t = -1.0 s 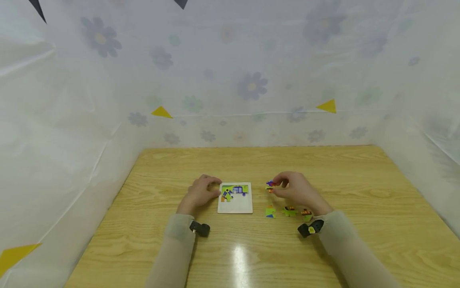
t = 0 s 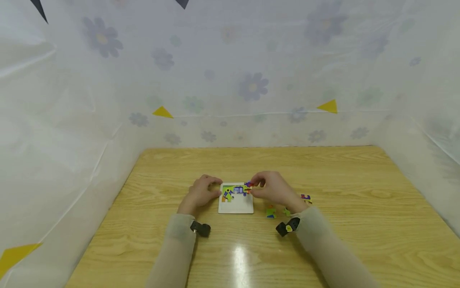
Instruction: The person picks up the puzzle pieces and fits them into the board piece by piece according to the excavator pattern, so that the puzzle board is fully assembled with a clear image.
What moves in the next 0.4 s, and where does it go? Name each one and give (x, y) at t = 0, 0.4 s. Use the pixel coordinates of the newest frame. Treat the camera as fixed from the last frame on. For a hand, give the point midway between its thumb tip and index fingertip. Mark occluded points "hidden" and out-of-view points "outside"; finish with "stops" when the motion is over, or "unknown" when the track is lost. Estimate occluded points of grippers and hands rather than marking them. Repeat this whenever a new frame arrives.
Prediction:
purple, red and orange puzzle piece: (247, 188) (239, 194)
right hand: (252, 189) (244, 195)

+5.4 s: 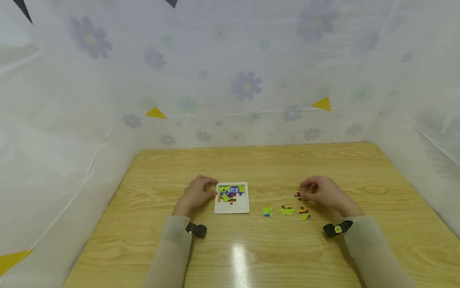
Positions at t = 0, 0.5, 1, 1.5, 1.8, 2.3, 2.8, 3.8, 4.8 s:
purple and red striped puzzle piece: (300, 196) (301, 195) (301, 197) (300, 197) (301, 195) (296, 191) (287, 189) (252, 185) (239, 194)
right hand: (303, 192) (306, 196) (307, 196) (306, 198) (307, 197) (303, 194) (292, 191) (257, 187) (246, 198)

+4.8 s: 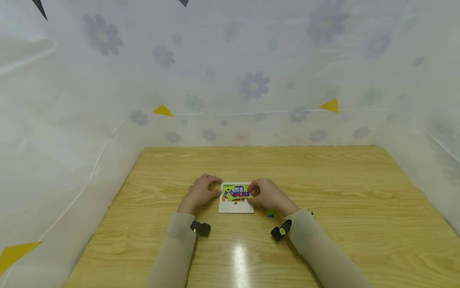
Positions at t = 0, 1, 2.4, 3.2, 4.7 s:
right hand: (250, 198) (248, 199) (248, 197) (267, 197) (277, 212)

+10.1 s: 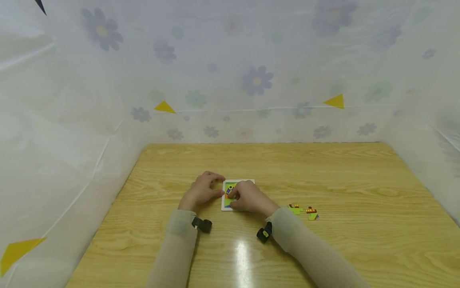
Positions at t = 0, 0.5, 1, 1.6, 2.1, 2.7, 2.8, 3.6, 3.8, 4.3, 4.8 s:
right hand: (230, 202) (229, 203) (230, 202) (231, 202) (232, 201) (235, 203) (235, 203) (236, 203) (235, 203) (240, 197) (260, 193)

